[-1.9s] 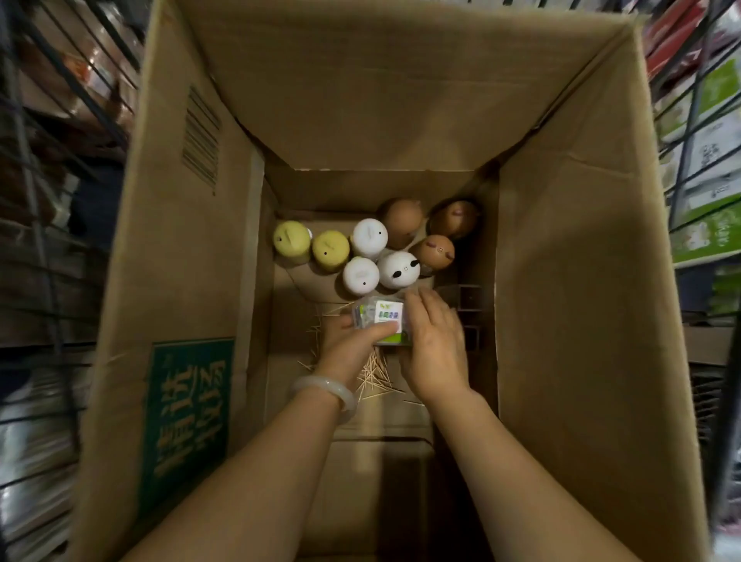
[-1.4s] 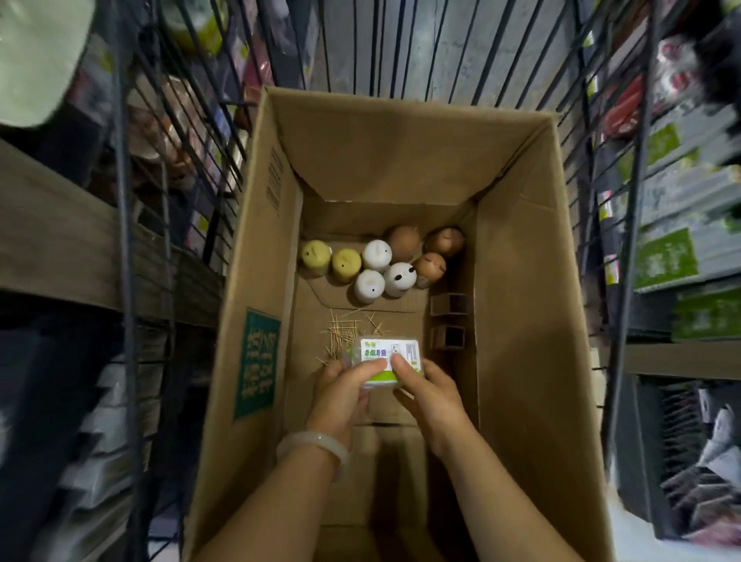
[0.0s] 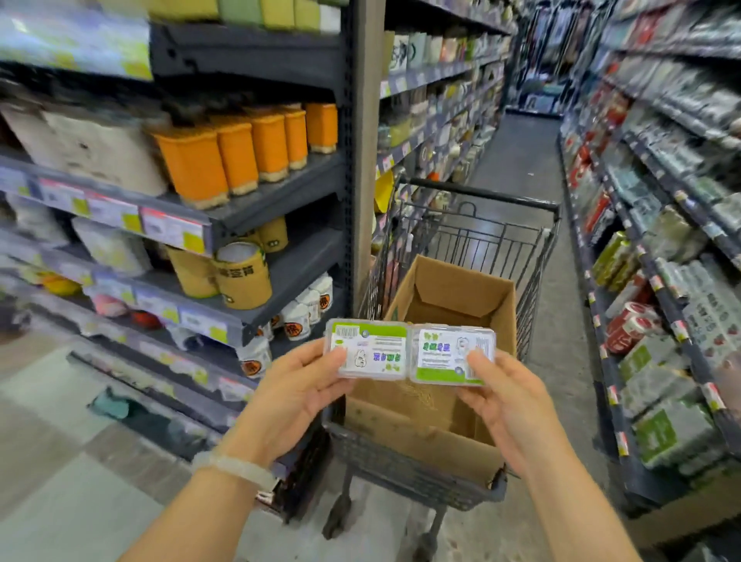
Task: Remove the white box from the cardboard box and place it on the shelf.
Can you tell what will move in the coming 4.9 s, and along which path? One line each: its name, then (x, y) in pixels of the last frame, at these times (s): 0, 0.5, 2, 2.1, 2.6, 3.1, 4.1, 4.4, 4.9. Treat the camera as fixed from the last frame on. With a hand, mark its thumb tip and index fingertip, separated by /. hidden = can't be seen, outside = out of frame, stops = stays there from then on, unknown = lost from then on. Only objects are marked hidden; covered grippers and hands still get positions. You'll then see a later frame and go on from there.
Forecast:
white and green floss pick box: (367, 350) outside outside outside outside outside outside outside outside
white and green floss pick box: (452, 356) (113, 309) outside outside outside outside outside outside outside
left hand: (341, 353)/(356, 339) outside outside outside outside outside outside outside outside
right hand: (468, 353)/(457, 341) (101, 321)/(110, 290) outside outside outside outside outside outside outside

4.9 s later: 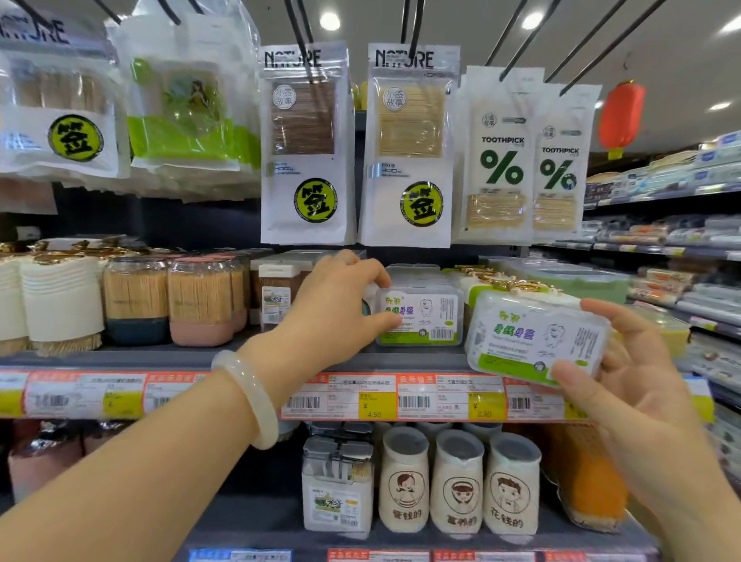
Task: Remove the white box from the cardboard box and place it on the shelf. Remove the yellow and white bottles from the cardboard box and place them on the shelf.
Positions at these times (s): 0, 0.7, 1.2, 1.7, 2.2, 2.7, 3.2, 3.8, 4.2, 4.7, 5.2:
white and green floss pick box: (536, 340) (537, 342) (523, 341) (429, 301) (422, 314) (424, 315) (424, 314) (427, 317) (427, 317) hidden hidden
left hand: (404, 312)/(392, 278) (412, 301)/(397, 273) (497, 364)/(481, 291) (412, 316)/(407, 274) (411, 329)/(398, 278) (413, 319)/(397, 268) (415, 309)/(395, 260) outside outside outside outside
right hand: (559, 376)/(575, 303) (561, 373)/(576, 304) (548, 373)/(563, 299) (487, 402)/(504, 348) (478, 409)/(500, 356) (478, 409)/(504, 359) (478, 410)/(503, 358) outside/(540, 534) outside outside outside

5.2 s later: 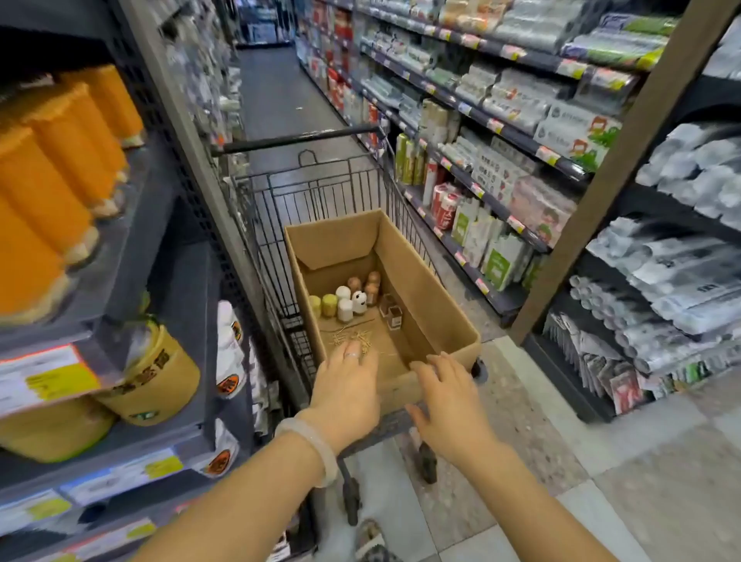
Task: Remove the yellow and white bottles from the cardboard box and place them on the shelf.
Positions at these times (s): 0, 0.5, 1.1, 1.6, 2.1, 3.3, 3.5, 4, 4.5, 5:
yellow toothpick bottle: (314, 306) (314, 306) (314, 306) (314, 306) (315, 308) (340, 321) (338, 307) (331, 295) (248, 468) outside
white toothpick bottle: (345, 309) (345, 309) (345, 309) (345, 309) (345, 311) (362, 310) (364, 297) (360, 287) (304, 421) outside
left hand: (381, 387)/(376, 338) (365, 318)/(353, 288) (355, 315)/(344, 305) (335, 309)/(321, 311) (324, 309)/(304, 300) (355, 320)/(333, 318) (354, 307)/(331, 304) (354, 300)/(321, 288) (298, 459)/(233, 453) outside
right hand: (404, 397)/(408, 358) (380, 315)/(378, 289) (365, 311)/(365, 299) (351, 317)/(354, 300) (346, 316)/(348, 297) (354, 319)/(362, 308) (356, 308)/(363, 295) (351, 303)/(358, 280) (291, 463)/(294, 406) outside

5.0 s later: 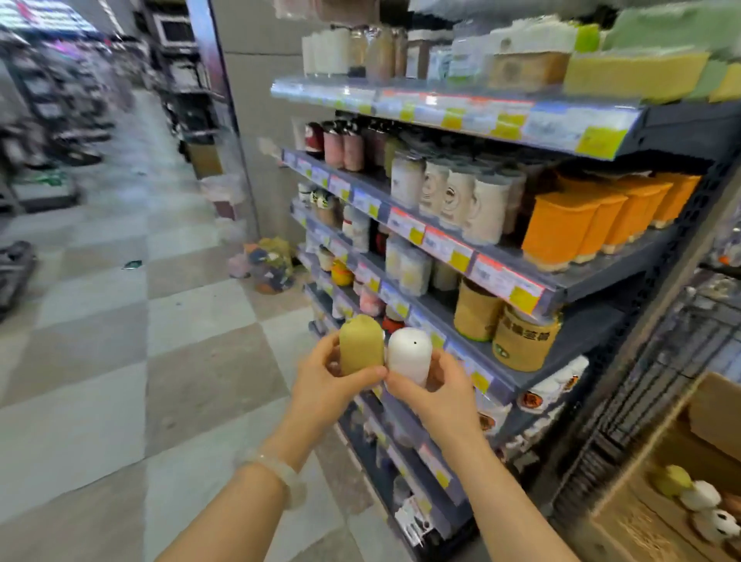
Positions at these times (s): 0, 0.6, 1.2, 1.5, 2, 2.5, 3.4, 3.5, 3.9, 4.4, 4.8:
yellow toothpick bottle: (361, 346) (281, 210) (268, 177) (261, 176) (304, 180) (332, 153) (365, 160) (366, 160) (361, 159) stops
white toothpick bottle: (409, 356) (326, 216) (291, 175) (275, 174) (318, 184) (360, 159) (393, 172) (391, 170) (396, 168) (398, 159) (392, 151)
left hand: (386, 372)/(363, 334) (291, 220)/(287, 205) (275, 187)/(277, 178) (266, 188)/(268, 174) (305, 190)/(311, 178) (336, 165)/(335, 149) (368, 168)/(362, 163) (367, 169)/(362, 163) (364, 166)/(360, 158) stops
right hand: (384, 372)/(411, 347) (317, 226)/(322, 213) (275, 182)/(296, 172) (257, 177)/(282, 168) (311, 190)/(321, 176) (345, 162)/(367, 154) (380, 173)/(404, 173) (375, 173)/(401, 173) (383, 174)/(401, 164) (384, 171)/(397, 160) (387, 170)/(383, 156)

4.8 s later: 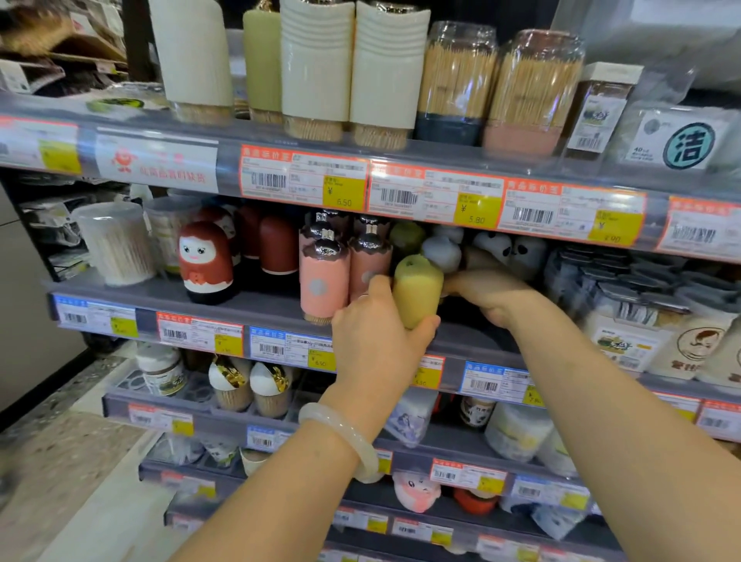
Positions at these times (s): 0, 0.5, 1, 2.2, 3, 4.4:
yellow toothpick bottle: (417, 291) (428, 285) (411, 266) (408, 269) (412, 270) (418, 270)
white toothpick bottle: (441, 258) (463, 274) (457, 276) (453, 261) hidden (465, 268)
left hand: (437, 307)/(394, 290) (435, 303)/(395, 276) (395, 287)/(393, 278) (411, 305)/(402, 328) (398, 321)/(391, 345) outside
right hand: (428, 290)/(421, 269) (441, 301)/(450, 269) (444, 296)/(456, 265) (438, 282)/(469, 270) (399, 288)/(426, 269) outside

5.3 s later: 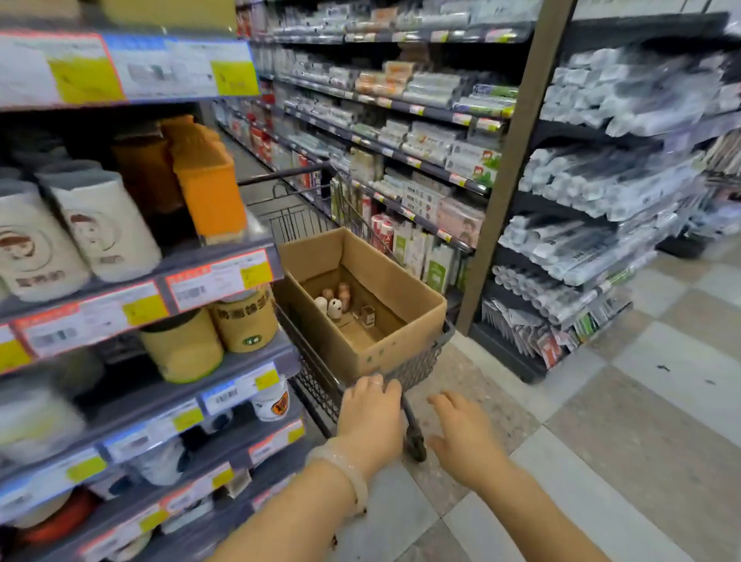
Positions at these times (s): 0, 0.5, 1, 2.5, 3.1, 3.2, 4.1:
yellow toothpick bottle: hidden (311, 312) (311, 312) (309, 314) (323, 264) (325, 255) (353, 370)
white toothpick bottle: (321, 305) (321, 305) (321, 305) (319, 308) (335, 260) (338, 254) (350, 333)
left hand: (401, 412)/(397, 380) (377, 318)/(370, 295) (357, 290)/(348, 280) (319, 315)/(300, 314) (337, 265)/(317, 262) (341, 257)/(319, 255) (373, 371)/(332, 366)
right hand: (421, 425)/(422, 395) (382, 311)/(376, 291) (364, 293)/(356, 284) (319, 310)/(317, 300) (332, 267)/(328, 255) (335, 261)/(331, 249) (384, 338)/(321, 332)

